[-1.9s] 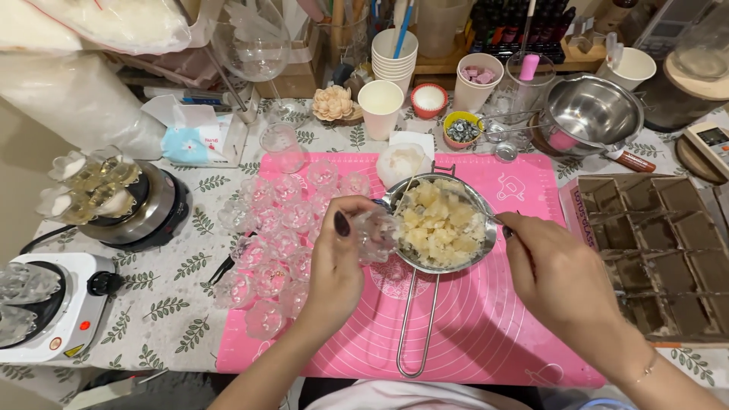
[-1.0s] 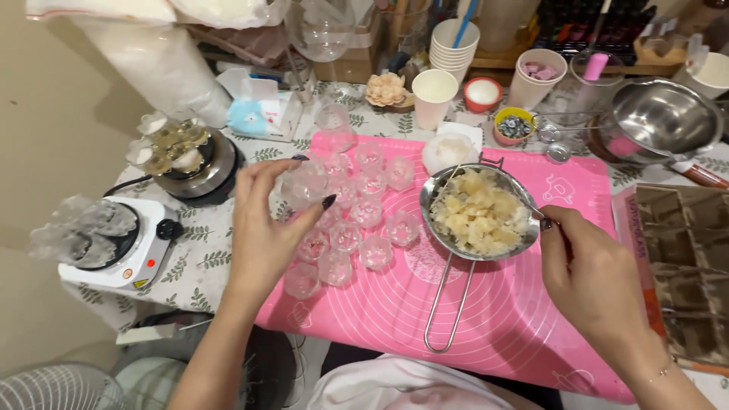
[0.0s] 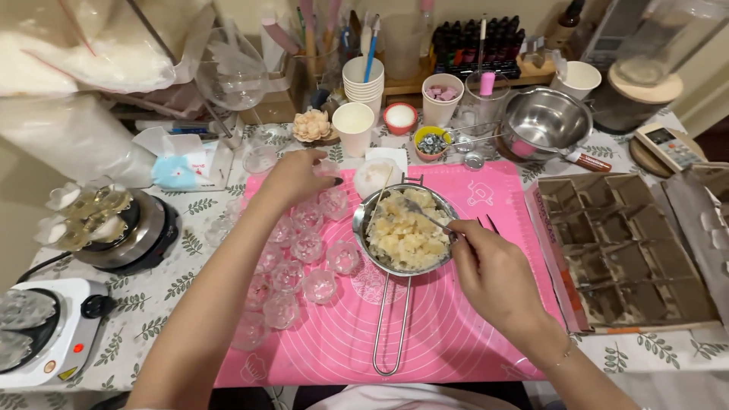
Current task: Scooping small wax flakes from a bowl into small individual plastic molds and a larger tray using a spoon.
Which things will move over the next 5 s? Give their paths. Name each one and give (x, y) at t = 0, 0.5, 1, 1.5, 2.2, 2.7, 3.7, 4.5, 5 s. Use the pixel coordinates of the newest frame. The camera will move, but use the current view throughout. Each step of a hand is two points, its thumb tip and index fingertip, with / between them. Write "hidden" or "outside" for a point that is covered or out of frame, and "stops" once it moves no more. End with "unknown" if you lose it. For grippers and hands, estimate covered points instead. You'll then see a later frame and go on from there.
metal spoon: (439, 224) (586, 215) outside outside outside (576, 185) (416, 216) (427, 214) (406, 206)
clear flower-shaped mold: hidden hidden outside outside outside (441, 185) (387, 216) (390, 226) (393, 228)
left hand: (334, 184)/(323, 155) (482, 152)/(488, 105) outside outside outside (459, 211)/(454, 172) (407, 231)/(392, 193) (402, 254)/(411, 228) (378, 253)/(406, 230)
right hand: (458, 243)/(454, 228) (607, 247)/(583, 239) outside outside outside (613, 212)/(585, 208) (441, 225)/(427, 211) (444, 215)/(422, 208) (448, 207)/(420, 199)

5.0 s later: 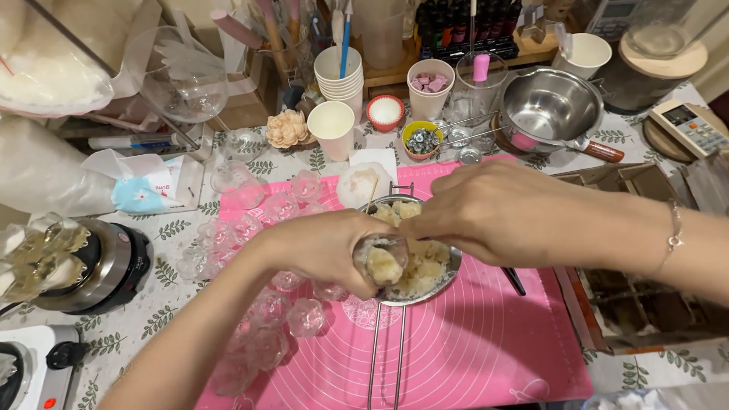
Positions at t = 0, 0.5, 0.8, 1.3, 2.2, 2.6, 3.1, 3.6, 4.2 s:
metal spoon: (393, 241) (375, 201) (371, 226) (369, 267) (421, 249) (422, 255) (387, 259) (377, 258) (429, 249)
clear flower-shaped mold: (382, 261) (343, 209) (341, 230) (349, 246) (350, 234) (353, 234) (367, 246) (360, 234) (324, 267)
left hand: (365, 296)/(397, 263) (338, 245)/(361, 212) (349, 255)/(349, 218) (352, 259)/(349, 236) (344, 263)/(345, 225) (365, 247)/(362, 216) (367, 244)/(369, 218) (353, 242)/(348, 217) (361, 273)/(340, 246)
right hand: (443, 241)/(410, 231) (398, 201)/(389, 190) (389, 230)/(384, 249) (390, 284)/(384, 278) (443, 264)/(432, 261) (451, 274)/(431, 269) (401, 273)/(399, 282) (406, 298)/(399, 281) (456, 269)/(452, 253)

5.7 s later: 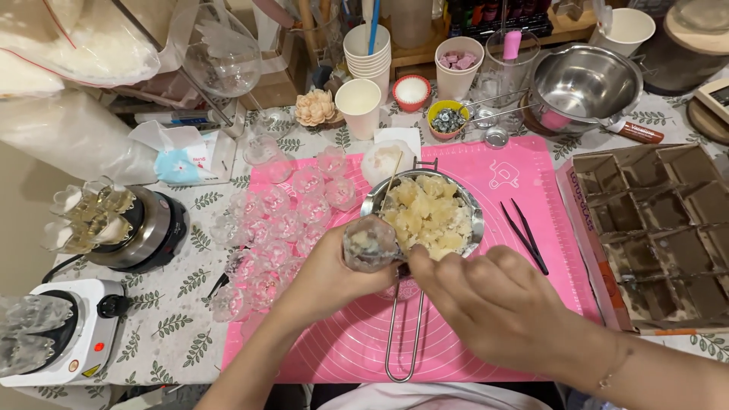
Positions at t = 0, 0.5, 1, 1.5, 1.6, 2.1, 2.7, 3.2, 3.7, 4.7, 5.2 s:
metal spoon: (401, 259) (393, 259) (399, 268) (393, 224) (402, 215) (455, 238) (385, 281) (383, 282) (426, 270) (454, 235) (476, 218)
clear flower-shaped mold: (369, 244) (375, 243) (372, 236) (368, 220) (370, 223) (377, 234) (380, 247) (376, 245) (377, 239) (324, 243) (181, 279)
left hand: (394, 275)/(396, 251) (408, 269)/(391, 237) (392, 244)/(369, 216) (396, 228)/(369, 210) (401, 231)/(372, 209) (389, 252)/(366, 210) (402, 250)/(373, 218) (399, 251)/(375, 228) (400, 247)/(368, 220) (355, 253)/(324, 226) (204, 286)/(167, 265)
right hand: (453, 291)/(422, 249) (433, 305)/(412, 255) (428, 288)/(413, 255) (421, 266)/(414, 225) (435, 249)/(426, 214) (512, 268)/(494, 234) (397, 338)/(393, 302) (402, 340)/(391, 305) (456, 315)/(443, 296) (477, 270)/(469, 253) (515, 226)/(499, 225)

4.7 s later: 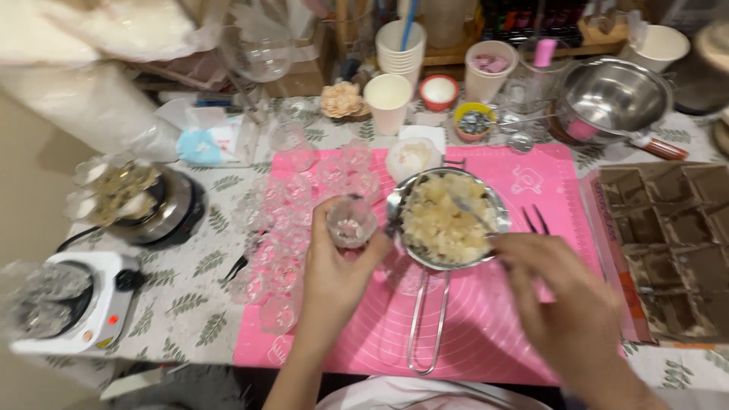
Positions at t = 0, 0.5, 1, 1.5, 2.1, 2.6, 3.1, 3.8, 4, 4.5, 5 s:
metal spoon: (483, 223) (502, 210) (515, 210) (552, 214) outside outside outside outside outside (559, 172) (471, 238)
clear flower-shaped mold: (350, 223) (206, 249) (235, 244) hidden hidden hidden hidden hidden hidden (246, 224) (246, 224)
clear flower-shaped mold: hidden hidden hidden hidden outside outside outside outside (666, 92) (417, 205) (430, 217)
left hand: (380, 235)/(351, 207) (227, 258)/(192, 235) (243, 254)/(213, 239) (325, 234)/(313, 215) outside outside outside outside (623, 107)/(623, 69) (432, 230)/(424, 174) (457, 234)/(430, 188)
right hand: (504, 258)/(497, 241) (542, 219)/(525, 218) (563, 233)/(538, 225) (599, 233)/(568, 215) outside outside outside outside outside (646, 176)/(610, 169) (497, 252)/(489, 238)

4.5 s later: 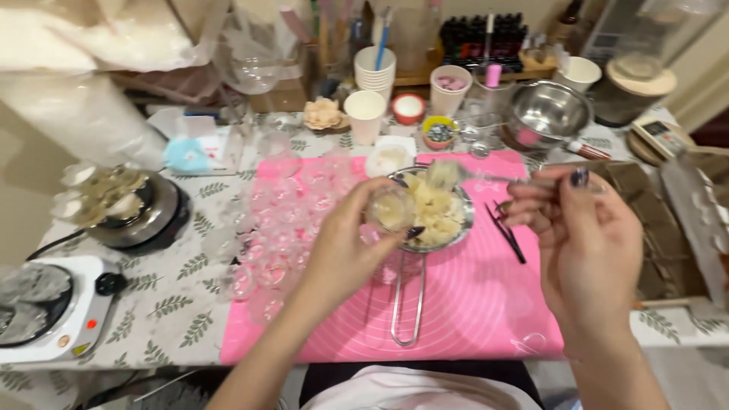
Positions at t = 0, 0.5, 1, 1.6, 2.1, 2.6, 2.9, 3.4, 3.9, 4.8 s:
metal spoon: (507, 180) (438, 237) (450, 213) (447, 194) (460, 154) (437, 197) (441, 197) (407, 213) (415, 192) (439, 168)
clear flower-shaped mold: (390, 210) (402, 223) (407, 220) (397, 210) (391, 183) (368, 199) (377, 204) (386, 202) (394, 204) (402, 208)
left hand: (404, 235)/(394, 185) (426, 240)/(400, 199) (425, 232)/(406, 203) (418, 233)/(406, 209) (407, 210)/(394, 184) (384, 223)/(366, 197) (394, 226)/(377, 194) (406, 235)/(402, 209) (407, 238)/(408, 208) (412, 243)/(412, 213)
right hand: (571, 180)/(545, 176) (460, 248)/(453, 236) (478, 203)/(456, 212) (470, 174)/(447, 192) (479, 135)/(462, 156) (458, 224)/(457, 208) (467, 220)/(465, 209) (438, 266)/(428, 237) (439, 189)/(430, 189) (446, 141)/(433, 169)

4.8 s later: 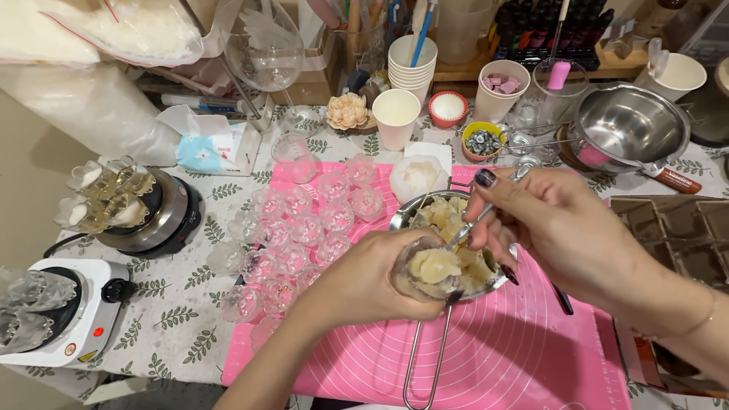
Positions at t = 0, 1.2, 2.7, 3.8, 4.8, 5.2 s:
metal spoon: (481, 215) (458, 233) (497, 241) (456, 241) (481, 292) (430, 288)
clear flower-shaped mold: (428, 271) (403, 241) (401, 255) (356, 254) (415, 279) (405, 267)
left hand: (438, 310)/(441, 267) (423, 255)/(400, 216) (410, 254)/(390, 224) (382, 274)/(360, 237) (443, 293)/(420, 252) (417, 269)/(397, 237)
right hand: (494, 183)/(473, 214) (494, 211)/(459, 238) (513, 257)/(511, 244) (480, 271)/(472, 254) (498, 293)/(477, 289) (456, 293)/(448, 284)

